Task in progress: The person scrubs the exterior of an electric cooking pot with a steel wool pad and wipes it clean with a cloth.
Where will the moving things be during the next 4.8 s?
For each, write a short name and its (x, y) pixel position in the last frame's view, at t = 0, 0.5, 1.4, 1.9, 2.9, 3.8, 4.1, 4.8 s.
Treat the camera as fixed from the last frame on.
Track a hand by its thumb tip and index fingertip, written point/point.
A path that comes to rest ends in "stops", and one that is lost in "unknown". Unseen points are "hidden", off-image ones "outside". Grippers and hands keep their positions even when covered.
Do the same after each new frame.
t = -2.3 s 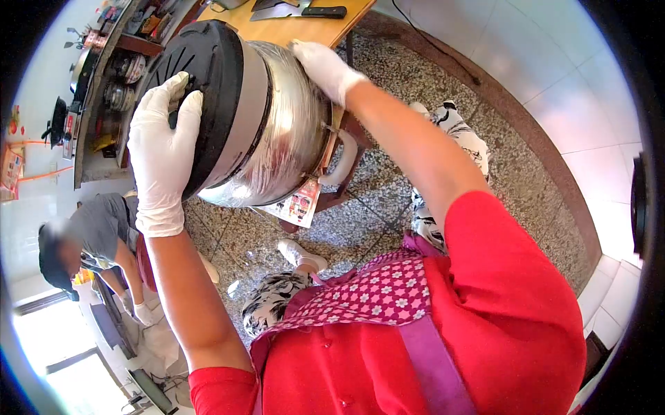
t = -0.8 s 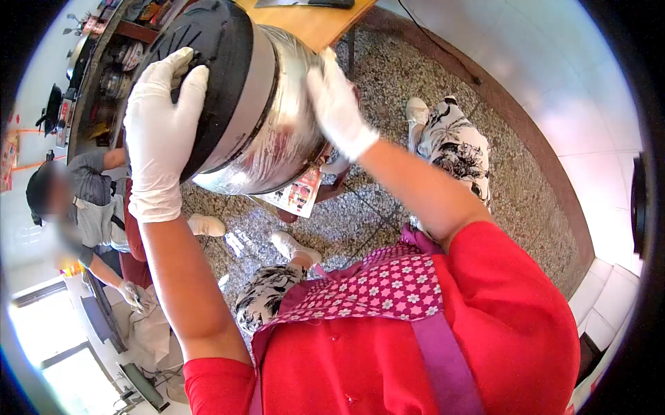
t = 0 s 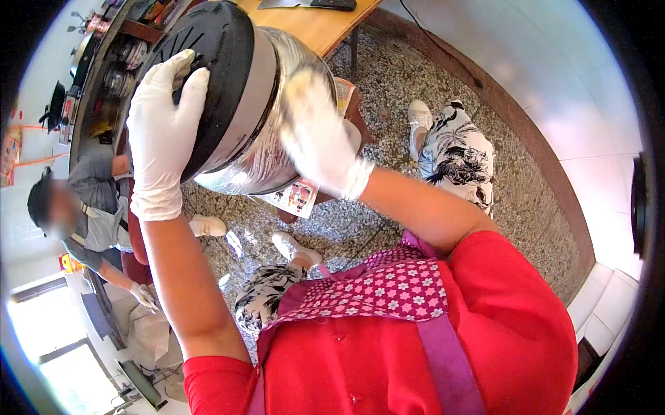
steel electric cooking pot with black base: (237, 100) (235, 97) (236, 100) (209, 148) (181, 164) (196, 147) (189, 154) (195, 151)
steel wool pad: (289, 104) (301, 106) (320, 111) (350, 152) (216, 195) (260, 173) (198, 191) (237, 182)
left hand: (199, 71)/(188, 55) (199, 72)/(188, 54) (198, 70)/(188, 56) (170, 157)/(164, 128) (240, 196)/(200, 189) (273, 183)/(257, 170) (219, 189)/(207, 188) (259, 191)/(247, 186)
right hand: (282, 130)/(286, 87) (286, 38)/(287, 36) (283, 136)/(322, 91) (361, 148)/(329, 117) (147, 66)/(156, 54) (165, 99)/(165, 61) (157, 108)/(156, 72) (162, 103)/(160, 69)

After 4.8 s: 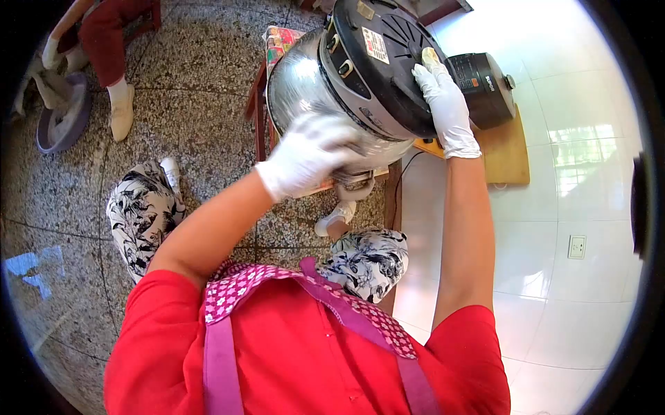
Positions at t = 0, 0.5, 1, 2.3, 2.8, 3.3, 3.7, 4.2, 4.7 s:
steel wool pad: (341, 137) (325, 158) (287, 39) (319, 90) (319, 27) (334, 25) (292, 70) (338, 23) (322, 45)
left hand: (336, 159)/(351, 153) (344, 169)/(311, 132) (290, 52)/(293, 45) (316, 102)/(316, 72) (310, 43)/(324, 33) (322, 39)/(326, 41) (289, 76)/(299, 58) (328, 30)/(336, 33) (314, 56)/(319, 37)
right hand: (416, 67)/(425, 52) (418, 66)/(425, 55) (419, 70)/(427, 56) (426, 79)/(431, 59) unknown

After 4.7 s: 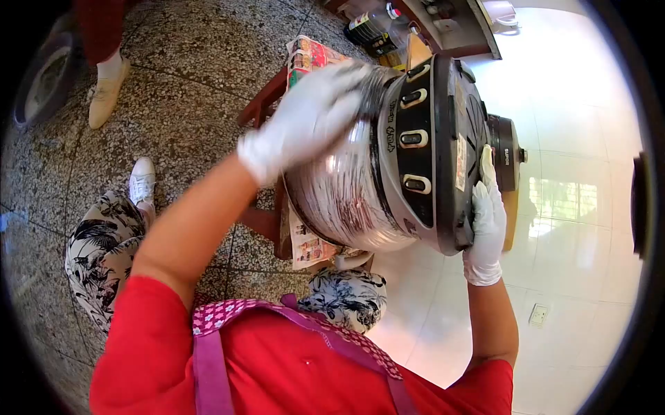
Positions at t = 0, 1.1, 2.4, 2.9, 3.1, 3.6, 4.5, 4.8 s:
steel wool pad: (368, 91) (351, 64) (343, 81) (304, 188) (299, 147) (286, 117) (307, 186) (306, 125)
left hand: (356, 106)/(366, 76) (340, 83)/(345, 87) (337, 110)/(336, 84) (309, 204)/(307, 160) (301, 162)/(298, 133) (303, 145)/(294, 126) (317, 221)/(311, 175) (307, 171)/(315, 120)
right hand: (478, 186)/(481, 155) (477, 179)/(480, 152) (480, 175)/(478, 147) (473, 170)/(474, 145) (477, 174)/(476, 146) (476, 173)/(473, 150) (472, 165)/(468, 147) (478, 163)/(474, 140)

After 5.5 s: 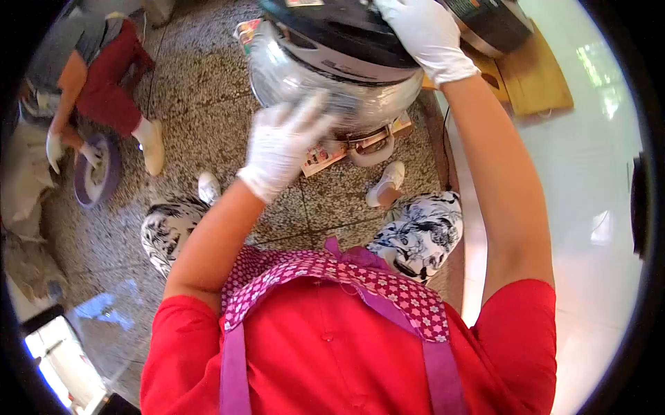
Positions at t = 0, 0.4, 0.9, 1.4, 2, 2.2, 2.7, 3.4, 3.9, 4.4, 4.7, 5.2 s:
steel electric cooking pot with black base: (338, 57) (346, 57) (352, 68) (362, 62) (357, 50) (359, 54) (355, 54) (352, 55) (353, 58) (347, 53) stops
steel wool pad: (337, 106) (388, 119) (326, 143) (394, 145) (369, 135) (360, 131) (413, 125) (403, 133) (280, 76) (282, 76) (273, 64) (256, 43)
left hand: (307, 132)/(328, 111) (360, 135)/(382, 117) (305, 144)/(330, 133) (364, 153)/(382, 141) (390, 140)/(409, 131) (324, 136)/(350, 127) (387, 145)/(403, 134) (373, 151)/(396, 141) (289, 108)/(286, 67) (294, 105)/(280, 69) (256, 43)/(268, 40) (285, 63)/(270, 44)
right hand: outside outside/(395, 4) (391, 5)/(386, 14) (407, 6)/(396, 14) (408, 8)/(400, 14) (408, 10)/(400, 17) (406, 10)/(399, 15) (406, 6)/(402, 13) (402, 10)/(402, 16) (393, 8)/(403, 12) (402, 2)/(411, 6) (401, 5)/(409, 8)

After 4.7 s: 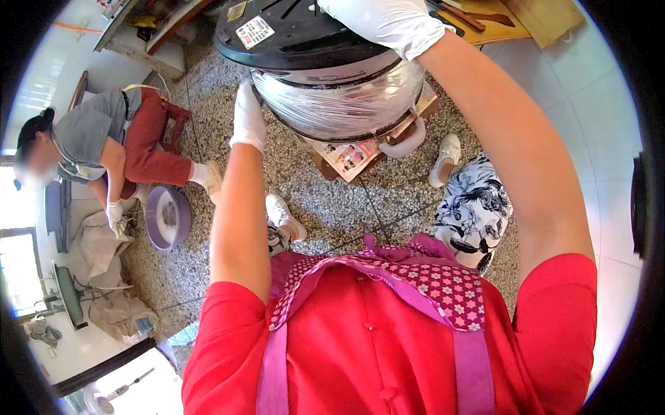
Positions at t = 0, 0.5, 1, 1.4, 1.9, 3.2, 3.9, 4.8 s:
steel electric cooking pot with black base: (322, 58) (322, 59) (323, 63) (328, 61) (341, 47) (320, 63) (314, 58) (314, 48)
steel wool pad: (267, 95) (245, 85) (333, 127) (258, 84) (307, 159) hidden hidden hidden
left hand: (249, 82)/(261, 73) (273, 92)/(259, 79) (364, 136)/(315, 114) (273, 91)/(258, 81) (309, 152)/(287, 123) (255, 146)/(237, 109) (247, 142)/(244, 117) (229, 111)/(246, 95)
right hand: outside outside outside outside (439, 80)/(436, 78) (347, 175)/(348, 172) (407, 39)/(404, 49) (371, 5)/(353, 14)

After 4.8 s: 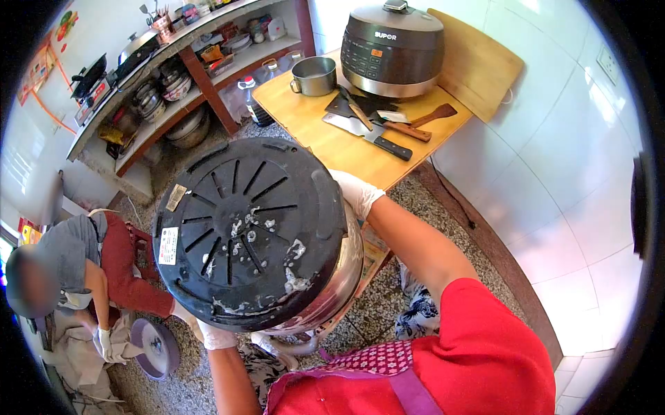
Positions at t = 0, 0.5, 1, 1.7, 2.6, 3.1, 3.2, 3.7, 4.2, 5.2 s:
steel electric cooking pot with black base: (260, 239) (268, 230) (263, 237) (288, 264) (300, 242) (296, 231) (294, 231) (293, 228) (296, 232) hidden
steel wool pad: hidden hidden hidden (350, 330) (328, 190) (334, 234) (329, 194) (335, 207) (324, 175) hidden
left hand: (197, 290)/(209, 270) (187, 249)/(202, 233) (195, 278)/(205, 269) (341, 346)/(338, 317) (297, 251)/(294, 209) (295, 256)/(283, 197) stops
right hand: (307, 168)/(292, 179) (317, 172)/(305, 165) (341, 212)/(344, 188) (345, 339)/(330, 312) (332, 207)/(329, 183) (331, 263)/(334, 233) (329, 217)/(324, 197) (339, 230)/(334, 207) (326, 199)/(320, 181) (334, 202)/(330, 204)

